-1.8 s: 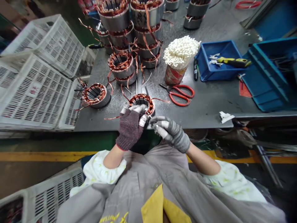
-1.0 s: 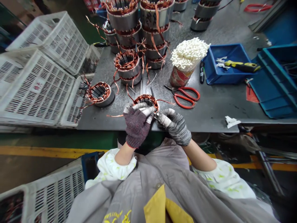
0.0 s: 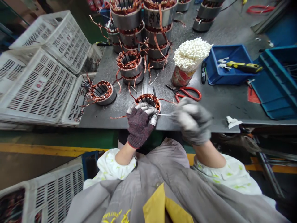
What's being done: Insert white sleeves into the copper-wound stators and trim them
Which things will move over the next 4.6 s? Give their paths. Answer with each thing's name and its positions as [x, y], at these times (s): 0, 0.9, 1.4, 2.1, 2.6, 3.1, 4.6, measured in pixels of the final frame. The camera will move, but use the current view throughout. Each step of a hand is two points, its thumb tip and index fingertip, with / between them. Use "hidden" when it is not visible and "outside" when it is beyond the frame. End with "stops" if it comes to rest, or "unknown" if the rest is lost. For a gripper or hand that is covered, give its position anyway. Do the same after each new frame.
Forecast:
copper-wound stator: [148, 107] [155, 112] [152, 111] [149, 108] stops
thin white sleeve: [160, 108] [165, 103] [165, 87] [171, 87] stops
thin white sleeve: hidden hidden hidden hidden [162, 125] [160, 115] hidden
left hand: [155, 115]/[155, 111] [154, 125]/[157, 119] [152, 124]/[157, 121] [150, 119]/[156, 114] [153, 118]/[155, 114] [157, 116]/[157, 112] [158, 116]/[157, 113]

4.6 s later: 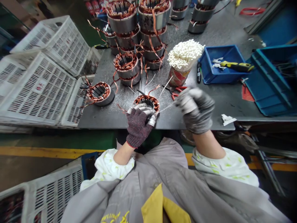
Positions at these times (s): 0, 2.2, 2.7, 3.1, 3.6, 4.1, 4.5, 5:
white scrap piece: [228, 120] [220, 103] hidden hidden hidden hidden hidden hidden
thin white sleeve: hidden hidden hidden hidden [169, 98] [158, 123] [154, 118] [152, 117]
left hand: [154, 116]/[153, 113] [146, 117]/[151, 112] [147, 117]/[149, 113] [147, 117]/[149, 112] [149, 118]/[152, 111] [149, 117]/[151, 111] [149, 114]/[147, 103] [149, 112]/[146, 103]

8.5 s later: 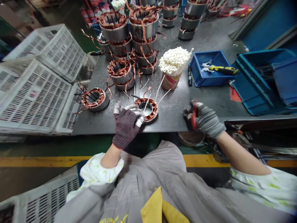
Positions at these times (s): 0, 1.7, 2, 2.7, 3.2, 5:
copper-wound stator: [145, 111] [142, 112] [141, 111] [78, 95] [86, 83] hidden
copper-wound stator: [120, 71] [120, 71] [120, 71] [120, 71] [120, 71] [144, 103]
red-handled scissors: [193, 114] [169, 122] [185, 104] [187, 101] stops
left hand: [142, 118]/[142, 117] [133, 116]/[136, 112] [151, 122]/[147, 109] [101, 105]/[93, 99] [99, 92]/[91, 85] unknown
right hand: [184, 115]/[185, 110] [164, 127]/[170, 121] [180, 107]/[186, 107] [173, 113]/[173, 110] [173, 111]/[172, 110] [148, 116]/[140, 119]

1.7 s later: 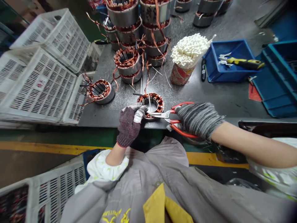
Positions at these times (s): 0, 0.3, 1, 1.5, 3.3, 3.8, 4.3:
copper-wound stator: [150, 107] [150, 106] [85, 85] [92, 74] hidden hidden [93, 66]
copper-wound stator: [127, 61] [127, 61] [127, 61] [127, 61] [152, 97] [156, 94] [153, 104]
red-handled scissors: [177, 119] [197, 101] [198, 97] stops
left hand: [140, 111]/[143, 106] [158, 117]/[155, 104] [107, 97]/[98, 91] [104, 83]/[96, 76] unknown
right hand: [172, 124]/[178, 118] [190, 103]/[197, 103] [182, 109]/[182, 106] [182, 108]/[180, 105] [156, 112]/[147, 114] [157, 103]/[151, 103] [201, 76]/[192, 83]

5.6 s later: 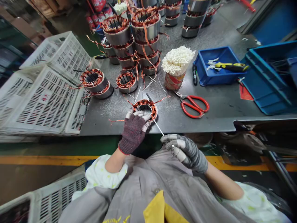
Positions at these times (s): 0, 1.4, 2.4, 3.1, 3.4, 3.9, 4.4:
copper-wound stator: [144, 111] [145, 112] [151, 118] [145, 116] [144, 116] [144, 113] [144, 113]
thin white sleeve: [159, 128] [166, 130] [168, 105] hidden hidden hidden hidden
left hand: [148, 123]/[150, 117] [152, 123]/[154, 117] [147, 129]/[148, 125] [147, 127]/[150, 123] [146, 127]/[149, 123] [146, 124]/[149, 121] [147, 124]/[150, 119]
right hand: [173, 148]/[166, 149] [160, 119]/[160, 125] [158, 125]/[154, 124] [184, 73]/[185, 74] [187, 62]/[189, 66] [196, 52]/[192, 54] [174, 147]/[168, 148]

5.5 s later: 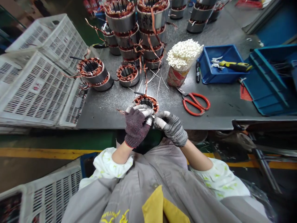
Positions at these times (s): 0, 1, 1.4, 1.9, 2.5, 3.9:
copper-wound stator: [146, 107] [145, 109] [150, 111] [150, 113] [147, 110] [146, 108]
thin white sleeve: [155, 116] [156, 118] [167, 97] [183, 125] [172, 97] [172, 89]
left hand: [151, 117]/[153, 113] [149, 119]/[150, 114] [154, 124]/[154, 119] [142, 123]/[149, 117] [150, 123]/[154, 119] [149, 114]/[147, 105]
right hand: [154, 118]/[155, 119] [156, 120]/[154, 122] [159, 115]/[156, 118] [156, 118]/[152, 118] [182, 80]/[182, 78] [158, 118]/[157, 119]

